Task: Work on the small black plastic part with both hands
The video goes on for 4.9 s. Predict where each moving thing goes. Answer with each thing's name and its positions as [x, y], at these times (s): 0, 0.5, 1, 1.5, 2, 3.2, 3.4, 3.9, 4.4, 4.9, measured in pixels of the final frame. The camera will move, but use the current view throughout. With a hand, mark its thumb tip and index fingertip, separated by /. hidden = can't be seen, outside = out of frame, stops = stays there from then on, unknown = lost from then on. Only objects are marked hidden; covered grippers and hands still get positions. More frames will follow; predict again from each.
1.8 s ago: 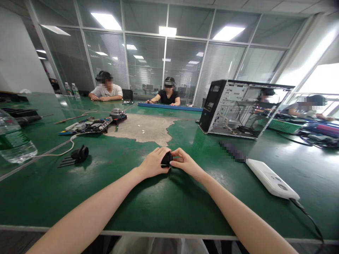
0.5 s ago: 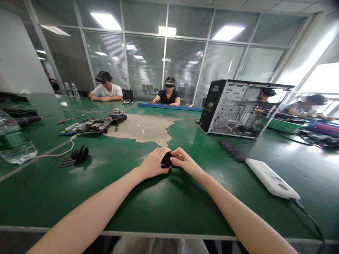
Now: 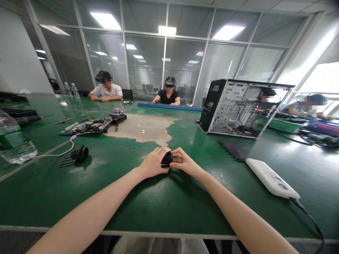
right hand: [170, 164]/[173, 155] [170, 160]/[171, 155] [170, 158]/[171, 154] stops

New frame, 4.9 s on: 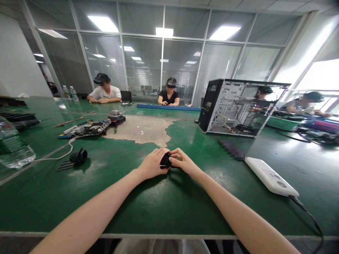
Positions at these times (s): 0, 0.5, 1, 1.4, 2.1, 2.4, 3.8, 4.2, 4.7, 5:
right hand: [169, 158]/[170, 155] [169, 162]/[171, 156] [169, 164]/[170, 156] [169, 158]/[170, 155] [169, 159]/[170, 155] [169, 165]/[171, 156] [169, 160]/[170, 155] [169, 165]/[171, 156] [169, 162]/[170, 156] [170, 161]/[171, 156]

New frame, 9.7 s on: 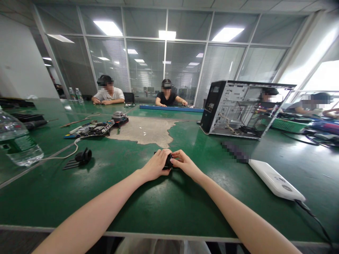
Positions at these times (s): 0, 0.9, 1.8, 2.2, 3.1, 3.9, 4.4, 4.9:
right hand: [171, 160]/[173, 156] [170, 167]/[174, 158] [171, 161]/[174, 158] [171, 164]/[172, 158] [171, 161]/[174, 158] [171, 160]/[172, 156] [171, 160]/[174, 158] [170, 166]/[173, 158]

